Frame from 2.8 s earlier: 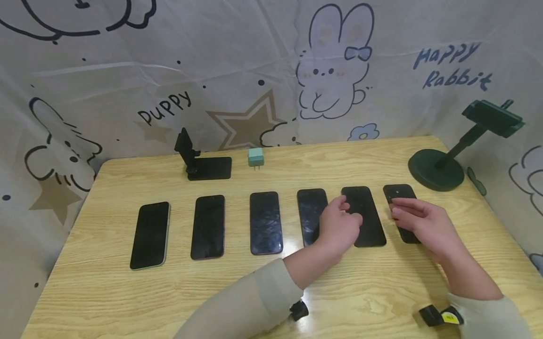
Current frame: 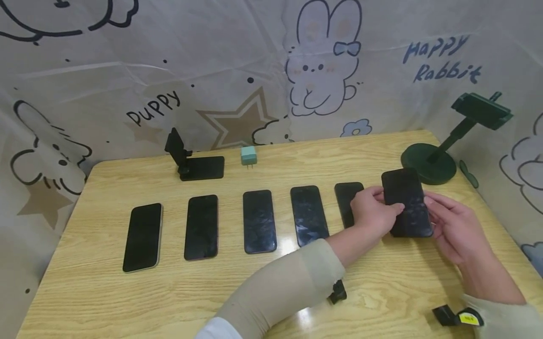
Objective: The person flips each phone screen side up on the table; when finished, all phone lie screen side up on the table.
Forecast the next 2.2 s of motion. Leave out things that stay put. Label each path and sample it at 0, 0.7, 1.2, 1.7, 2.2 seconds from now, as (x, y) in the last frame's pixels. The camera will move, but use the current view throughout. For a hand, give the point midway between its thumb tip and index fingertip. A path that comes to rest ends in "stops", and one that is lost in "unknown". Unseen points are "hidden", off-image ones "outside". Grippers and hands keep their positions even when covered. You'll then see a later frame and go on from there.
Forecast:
left hand: (391, 195) (394, 201) (395, 204) (394, 204) (383, 207)

